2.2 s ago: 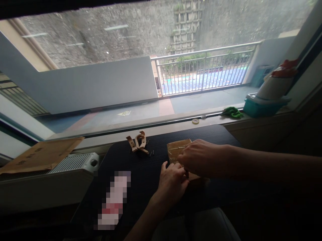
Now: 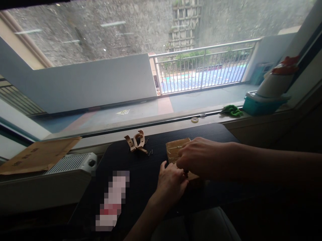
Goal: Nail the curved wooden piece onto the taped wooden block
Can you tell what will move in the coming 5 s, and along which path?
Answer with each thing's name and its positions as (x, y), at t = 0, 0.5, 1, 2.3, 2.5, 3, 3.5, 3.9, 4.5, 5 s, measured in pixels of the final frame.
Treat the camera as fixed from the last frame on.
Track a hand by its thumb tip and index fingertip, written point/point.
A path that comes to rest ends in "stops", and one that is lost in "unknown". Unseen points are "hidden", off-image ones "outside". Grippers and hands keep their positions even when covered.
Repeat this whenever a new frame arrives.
right hand: (193, 170)/(191, 171) (195, 167)/(193, 170) (197, 164)/(195, 170) (196, 166)/(194, 170) (196, 168)/(194, 171) (196, 167)/(195, 171) (192, 171)/(191, 173) (193, 172)/(192, 174) (194, 169)/(194, 171) (193, 168)/(195, 172)

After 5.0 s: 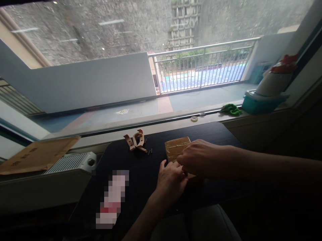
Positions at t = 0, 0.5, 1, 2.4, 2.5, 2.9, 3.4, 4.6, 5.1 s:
small black screwdriver: hidden hidden (188, 163) (196, 163) (196, 163) (192, 159) (191, 160) (190, 162) (191, 162)
right hand: (192, 166)/(194, 171) (193, 171)/(191, 171) (189, 166)/(191, 167) (189, 167)/(186, 163) (188, 168)/(187, 165) (186, 165)/(187, 161) (187, 166)/(180, 156) stops

